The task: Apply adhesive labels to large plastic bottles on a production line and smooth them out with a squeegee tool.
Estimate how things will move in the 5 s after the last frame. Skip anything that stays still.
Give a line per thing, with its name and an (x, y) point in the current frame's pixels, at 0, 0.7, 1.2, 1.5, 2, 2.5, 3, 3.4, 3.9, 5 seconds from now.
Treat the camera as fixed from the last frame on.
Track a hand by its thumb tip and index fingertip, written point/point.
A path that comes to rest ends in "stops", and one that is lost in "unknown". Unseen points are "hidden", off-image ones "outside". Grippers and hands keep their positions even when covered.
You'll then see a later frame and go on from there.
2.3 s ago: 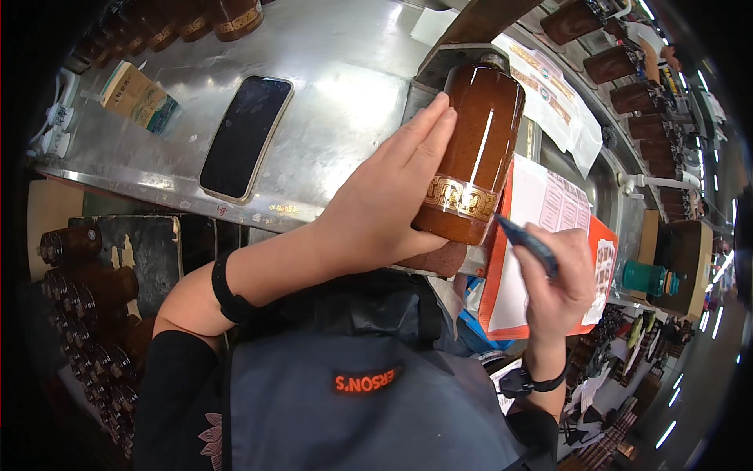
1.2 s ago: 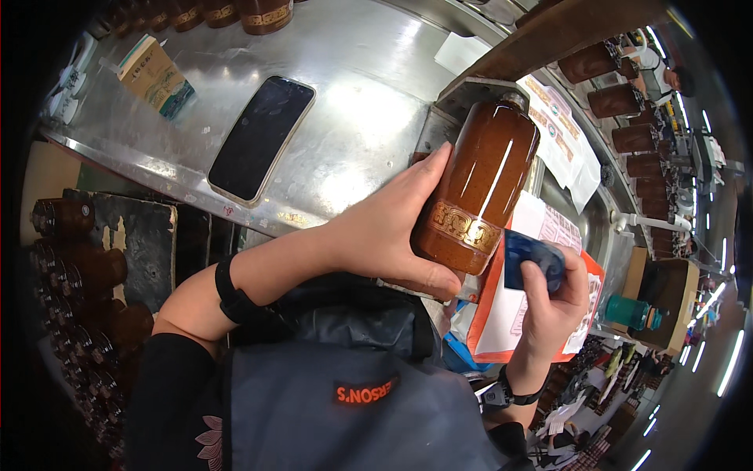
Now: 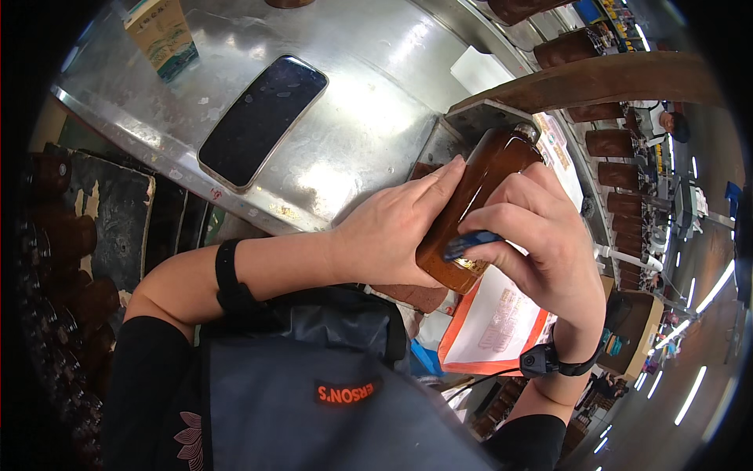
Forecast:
blue squeegee: (473, 244) (459, 294) (534, 239) (571, 224) (558, 253) (563, 249) (484, 294) (480, 278) (474, 282) (453, 305)
left hand: (452, 282)/(462, 155) (450, 275)/(464, 159) (451, 280)/(464, 162) (451, 286)/(463, 160) (447, 282)/(460, 165) (439, 287)/(459, 172) (444, 293)/(492, 173) (442, 283)/(479, 168) (446, 279)/(481, 170) (438, 273)/(483, 169)
right hand: (477, 254)/(475, 227) (466, 324)/(467, 293) (514, 248)/(527, 224) (559, 225)/(571, 211) (538, 249)/(544, 230) (543, 244)/(557, 227) (483, 308)/(493, 287) (489, 298)/(493, 272) (488, 299)/(488, 271) (463, 329)/(466, 299)

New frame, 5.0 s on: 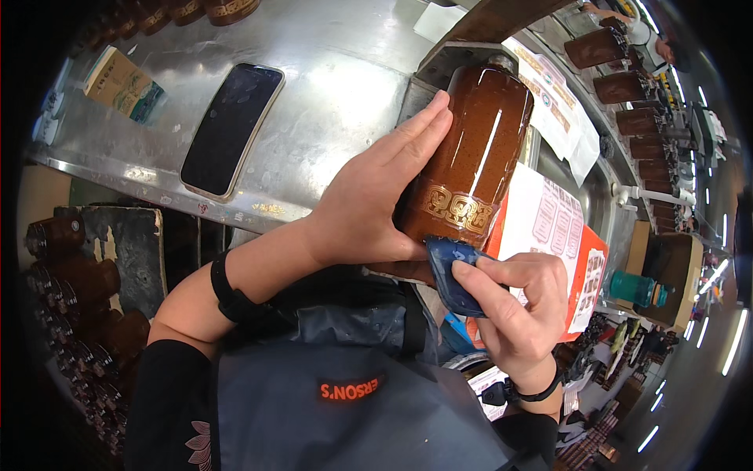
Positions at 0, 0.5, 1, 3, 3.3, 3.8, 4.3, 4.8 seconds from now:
blue squeegee: (456, 274) (469, 257) (543, 208) (575, 170) (529, 200) (490, 227) (529, 235) (461, 255)
left hand: (440, 241)/(455, 114) (440, 241)/(452, 115) (435, 242)/(449, 112) (443, 254)/(455, 117) (430, 245)/(445, 114) (416, 241)/(435, 109) (422, 245)/(438, 118) (435, 247)/(444, 122)
right hand: (476, 301)/(467, 265) (483, 291)/(478, 243) (530, 219)/(542, 196) (522, 204)/(529, 187) (507, 216)/(512, 194) (508, 222)/(510, 201) (527, 238)/(530, 207) (484, 266)/(477, 235)

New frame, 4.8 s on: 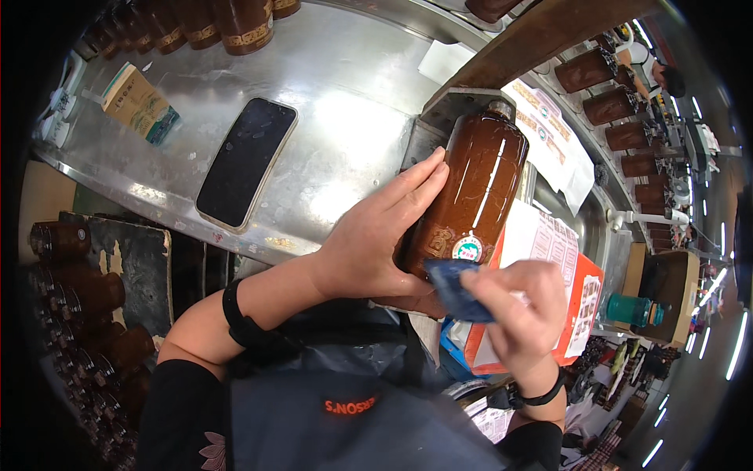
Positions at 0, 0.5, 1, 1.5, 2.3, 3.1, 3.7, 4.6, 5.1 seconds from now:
large brown bottle: (471, 192) (460, 193) (437, 183) (438, 184) (471, 198) (463, 184) (461, 187) (458, 185) (449, 176)
blue squeegee: (460, 290) (491, 242) (570, 237) (585, 313) (601, 274) (525, 229) (517, 217) (512, 210) (503, 200)
gold character label with red emblem: hidden hidden hidden (578, 295) (593, 252) (492, 188) (485, 179) (476, 179) (466, 168)
left hand: (437, 281)/(447, 166) (415, 269)/(437, 158) (399, 257)/(404, 148) (404, 258)/(405, 144) (434, 282)/(492, 193) (449, 282)/(442, 129) (468, 224)/(432, 117) (469, 222)/(427, 117) (459, 211)/(418, 114)
right hand: (481, 299)/(475, 272) (487, 266)/(494, 243) (579, 242)/(585, 219) (590, 288)/(590, 295) (594, 247)/(595, 250) (507, 170)/(512, 166) (503, 150)/(510, 132) (492, 142)/(499, 127) (483, 132)/(489, 119)

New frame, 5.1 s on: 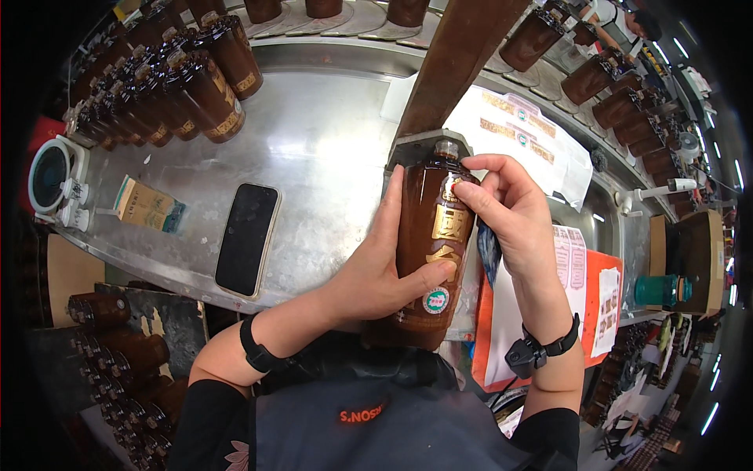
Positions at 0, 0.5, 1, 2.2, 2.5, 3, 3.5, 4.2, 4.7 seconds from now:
large brown bottle: (433, 235) (430, 240) (430, 239) (431, 239) (430, 237) (424, 233) (419, 234) (413, 229) (417, 233)
blue squeegee: (487, 251) (489, 260) (486, 257) (528, 190) (512, 239) (494, 233) (500, 244) (442, 259) (483, 139)
gold character label with red emblem: (447, 226) (443, 230) (443, 230) (447, 229) (448, 225) (443, 218) (437, 215) (425, 209) (437, 222)
left hand: (445, 271)/(397, 175) (443, 222)/(408, 158) (444, 224)/(408, 156) (399, 231)/(400, 179) (407, 242)/(401, 190) (424, 256)/(403, 188) (422, 250)/(406, 187) (404, 321)/(378, 182) (407, 306)/(386, 193)
right hand: (457, 188)/(464, 168) (464, 197)/(467, 168) (460, 201)/(461, 171) (529, 182)/(531, 169) (520, 216)/(509, 196) (500, 227)/(497, 198) (500, 242)/(502, 225) (447, 264)/(442, 241) (472, 168)/(465, 141)

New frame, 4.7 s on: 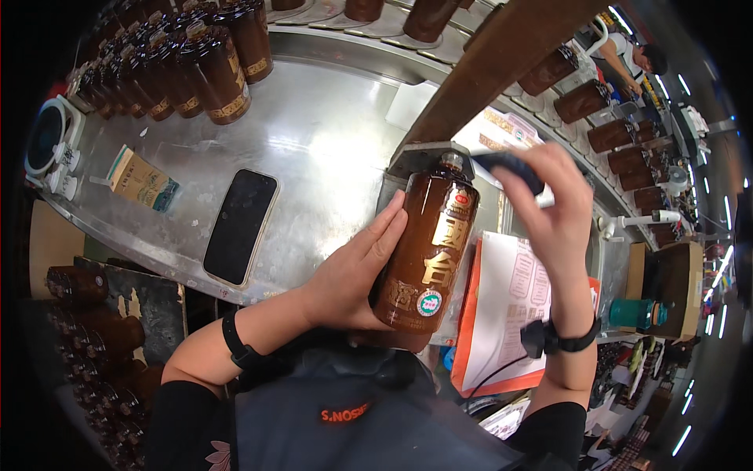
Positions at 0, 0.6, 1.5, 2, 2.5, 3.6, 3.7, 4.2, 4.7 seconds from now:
blue squeegee: (508, 168) (471, 196) (471, 281) (513, 265) (509, 268) (493, 222) (480, 228) (502, 224) (479, 220)
gold character label with red emblem: (448, 239) (447, 240) (435, 237) (432, 238) (432, 237) (437, 238) (432, 239) (447, 244) (447, 245)
left hand: (406, 315)/(406, 205) (409, 319)/(405, 211) (399, 325)/(403, 202) (442, 197)/(451, 172) (438, 191)/(452, 173) (437, 195)/(448, 166) (417, 188)/(430, 163) (424, 186)/(438, 172) (427, 186)/(439, 173)
right hand: (494, 194)/(491, 168) (472, 210)/(469, 188) (460, 291)/(459, 273) (509, 271)/(516, 255) (508, 273)/(510, 260) (492, 220)/(496, 202) (476, 233)/(478, 214) (499, 228)/(494, 202) (497, 237)/(482, 205)

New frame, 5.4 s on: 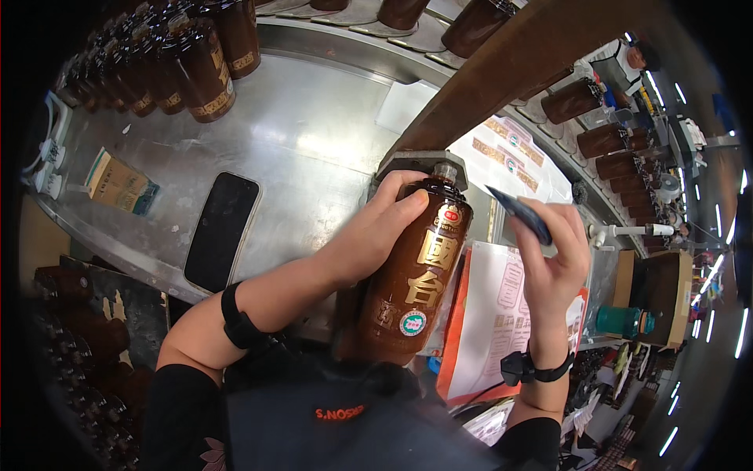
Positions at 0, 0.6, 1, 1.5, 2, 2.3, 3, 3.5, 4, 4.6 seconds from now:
blue squeegee: (522, 215) (471, 274) (472, 290) (443, 274) (455, 269) (497, 214) (537, 229) (540, 275) (547, 267) (504, 302)
gold character label with red emblem: (435, 256) (422, 244) (412, 236) (430, 237) (440, 239) (440, 241) (427, 246) (413, 240) (422, 235) hidden
clear label with small text: hidden hidden hidden hidden hidden hidden (514, 281) (514, 281) (518, 246) (427, 295)
left hand: (418, 194)/(429, 185) (413, 183)/(431, 180) (405, 179)/(426, 175) (418, 181)/(435, 176) (422, 182)/(440, 177) (423, 183)/(442, 179) (443, 205)/(429, 172) (433, 219)/(412, 167) (398, 324)/(441, 279) (388, 334)/(388, 231)
right hand: (512, 228)/(516, 204) (464, 293)/(466, 272) (481, 264)/(484, 246) (462, 293)/(454, 279) (454, 296)/(444, 276) (489, 232)/(496, 205) (547, 229)/(557, 199) (525, 250)/(529, 240) (529, 238)/(537, 237) (462, 263)/(470, 253)

